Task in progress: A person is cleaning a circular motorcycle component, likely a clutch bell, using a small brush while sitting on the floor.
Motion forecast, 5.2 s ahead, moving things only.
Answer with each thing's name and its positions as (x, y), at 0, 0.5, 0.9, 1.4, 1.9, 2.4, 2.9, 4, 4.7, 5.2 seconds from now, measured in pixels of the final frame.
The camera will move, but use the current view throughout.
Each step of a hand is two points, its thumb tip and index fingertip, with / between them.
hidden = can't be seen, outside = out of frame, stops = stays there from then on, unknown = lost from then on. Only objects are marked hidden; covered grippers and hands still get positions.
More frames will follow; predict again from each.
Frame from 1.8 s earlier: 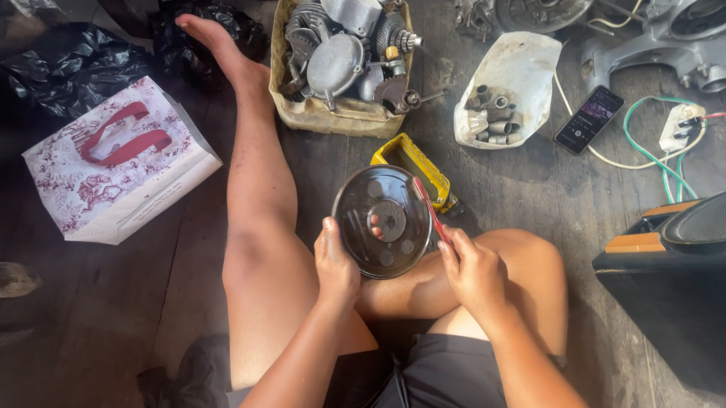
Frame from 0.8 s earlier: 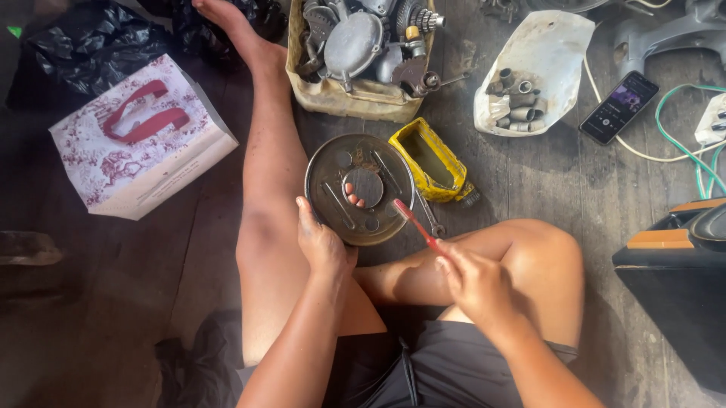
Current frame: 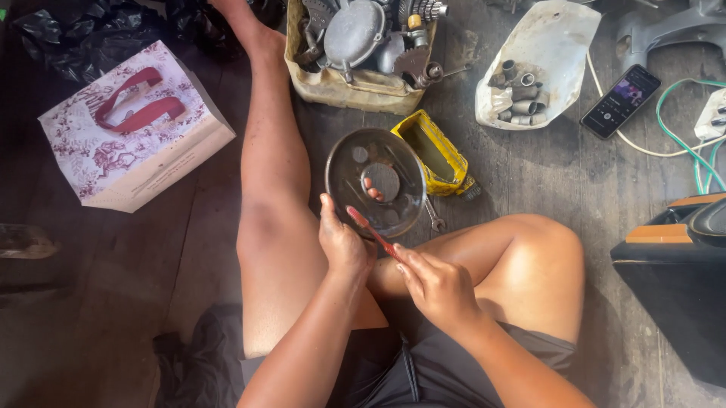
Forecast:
round metal clutch plate with holes: (375, 184) (386, 189) (392, 195) (406, 238) (412, 245) (404, 231) (398, 228) (404, 208) stops
red toothbrush: (377, 236) (389, 226) (384, 241) (407, 229) (413, 224) (431, 209) (438, 205) (432, 232) (443, 215) (439, 225)
left hand: (320, 195)/(349, 187) (330, 198)/(361, 191) (335, 193)/(366, 196) (363, 190)/(384, 213) (373, 196)/(388, 215) (375, 188)/(406, 201) (367, 198)/(406, 211) (392, 216)/(404, 199) stops
right hand: (401, 266)/(398, 252) (413, 266)/(409, 256) (410, 275)/(408, 262) (436, 252)/(435, 243) (442, 248)/(440, 240) (447, 243)/(444, 230) (453, 244)/(444, 229) (463, 242)/(456, 235) (467, 237)/(462, 230) (469, 241)/(464, 234)

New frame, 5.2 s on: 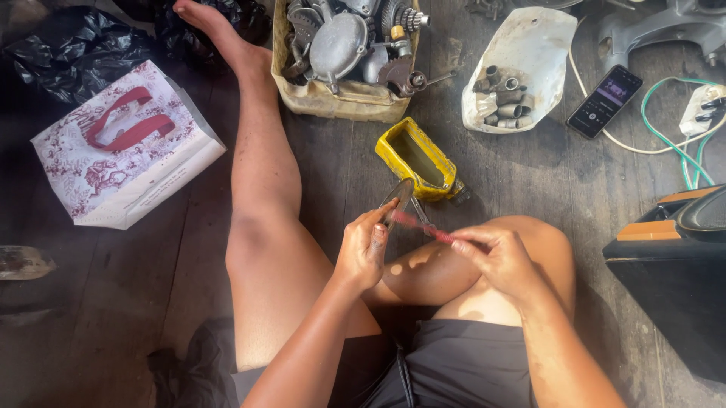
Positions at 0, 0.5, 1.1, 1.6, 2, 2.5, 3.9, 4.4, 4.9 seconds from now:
round metal clutch plate with holes: (392, 210) (399, 210) (409, 209) (355, 185) (395, 212) (352, 189) (345, 191) (358, 196) (357, 192)
red toothbrush: (429, 229) (449, 194) (454, 194) (440, 206) (441, 190) (400, 246) (399, 246) (417, 227) (391, 242)
left hand: (376, 222)/(396, 206) (383, 232)/(400, 210) (385, 229)/(406, 215) (283, 196)/(324, 193) (340, 190)/(362, 201) (278, 193)/(324, 187) (278, 194)/(319, 188) (293, 188)/(335, 187) (290, 191)/(333, 188)
right hand: (458, 243)/(453, 237) (469, 224)/(465, 218) (471, 221)/(464, 222) (455, 234)/(450, 229) (451, 219)/(451, 209) (431, 259)/(430, 251) (428, 259)/(427, 250) (442, 228)/(439, 222) (422, 242)/(422, 238)

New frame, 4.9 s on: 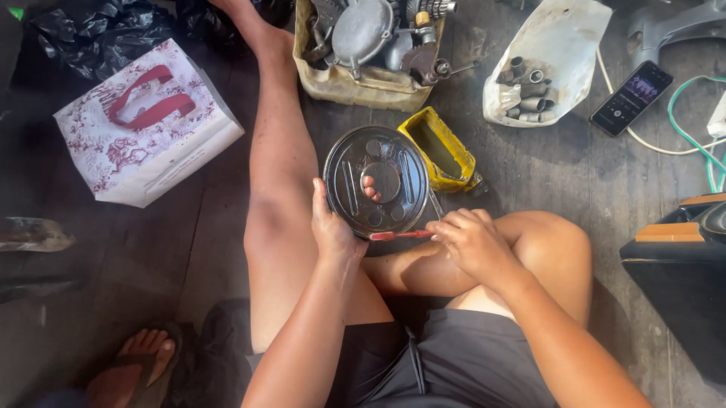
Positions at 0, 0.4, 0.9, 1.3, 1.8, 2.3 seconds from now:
round metal clutch plate with holes: (375, 182) (384, 183) (405, 216) (408, 228) stops
red toothbrush: (406, 235) (393, 230) (406, 206) (410, 209) (398, 226) (405, 213)
left hand: (310, 177)/(352, 177) (319, 181)/(362, 178) (358, 189)/(389, 201) (360, 188)/(388, 206) (366, 178)/(379, 200) (347, 179)/(388, 200)
right hand: (437, 235)/(437, 232) (421, 240)/(424, 236) (434, 228)/(437, 227) (436, 229)/(438, 222) (423, 244)/(425, 237) (432, 234)/(435, 226)

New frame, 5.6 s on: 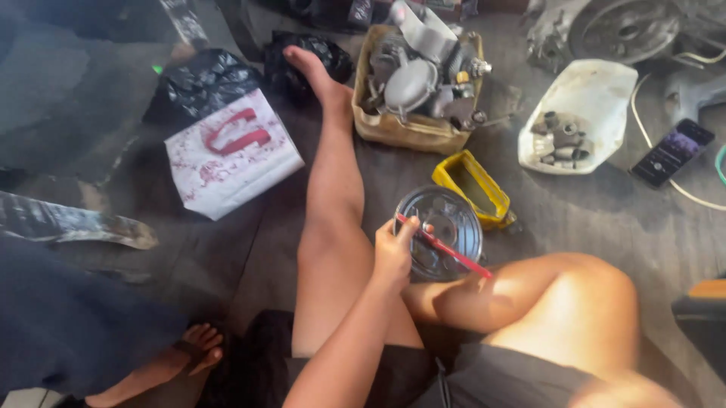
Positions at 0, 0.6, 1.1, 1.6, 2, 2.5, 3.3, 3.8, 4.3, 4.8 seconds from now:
round metal clutch plate with holes: (440, 232) (460, 207) (452, 217) (457, 220) (455, 224) (448, 231) (444, 219) (445, 219) (447, 215) (444, 212)
red toothbrush: (445, 247) (472, 231) (485, 220) (487, 202) (457, 211) (455, 210) (469, 211) (463, 210) (470, 209) (454, 215)
left hand: (423, 217)/(423, 231) (437, 200)/(444, 200) (409, 199)/(433, 207) (407, 204)/(420, 206) (406, 203)/(432, 210) (397, 212)/(413, 214) (389, 206)/(413, 217) (396, 210)/(408, 216) (396, 197)/(423, 208) (396, 195)/(419, 209)
right hand: (617, 370)/(621, 357) (495, 256)/(494, 244) (500, 245)/(495, 228) (506, 230)/(499, 212) (483, 241)/(474, 219) (478, 246)/(469, 220) (484, 244)/(478, 222) (480, 241)/(473, 217) (490, 239)/(481, 215) (479, 245)/(469, 228)

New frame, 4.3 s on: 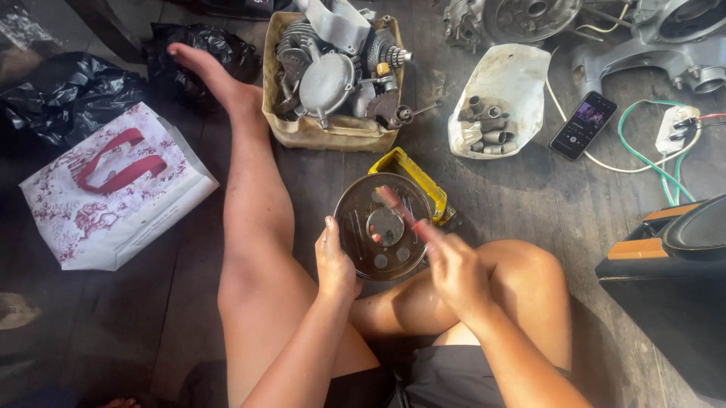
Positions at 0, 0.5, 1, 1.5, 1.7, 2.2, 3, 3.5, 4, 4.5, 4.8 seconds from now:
red toothbrush: (406, 215) (390, 224) (387, 213) (403, 207) (385, 222) (383, 230) (400, 221) (387, 217) (390, 219) (376, 231) (384, 225)
left hand: (324, 215)/(356, 222) (324, 214)/(353, 224) (326, 215)/(355, 223) (336, 222)/(349, 224) (338, 214)/(353, 224) (335, 218)/(348, 225) (330, 206)/(344, 223) (320, 208)/(349, 216) (322, 208)/(344, 218) (332, 229)/(345, 214) (330, 228)/(341, 217)
right hand: (430, 245)/(418, 221) (421, 254)/(408, 236) (413, 246)/(402, 224) (428, 234)/(414, 214) (413, 249)/(399, 230) (415, 257)/(399, 244) (429, 248)/(416, 233) (418, 246)/(404, 235) (420, 246)/(408, 235) (409, 260)/(399, 251) (413, 253)/(401, 237)

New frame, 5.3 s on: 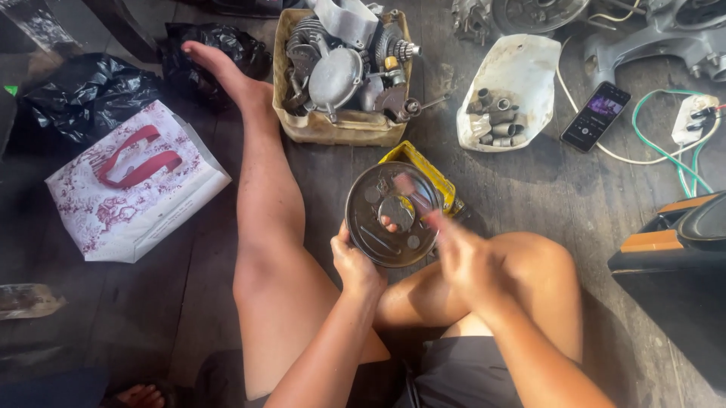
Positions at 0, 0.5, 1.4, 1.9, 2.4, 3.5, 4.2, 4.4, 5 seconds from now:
round metal clutch plate with holes: (394, 214) (393, 216) (399, 230) (395, 221) (402, 224) (393, 223) (422, 219) (427, 232) (424, 231)
red toothbrush: (422, 204) (419, 207) (413, 211) (417, 202) (419, 202) (396, 227) outside outside outside
left hand: (333, 233)/(355, 225) (337, 218)/(369, 219) (342, 216)/(366, 219) (344, 218)/(364, 220) (345, 215)/(377, 214) (332, 215)/(364, 221) (359, 215)/(398, 211) (366, 226)/(398, 222) (360, 232)/(388, 224)
right hand: (438, 237)/(431, 215) (437, 237)/(427, 216) (437, 239)/(426, 227) (436, 233)/(427, 216) (442, 230)/(431, 205) (420, 252)/(411, 242) (704, 169)/outside outside outside

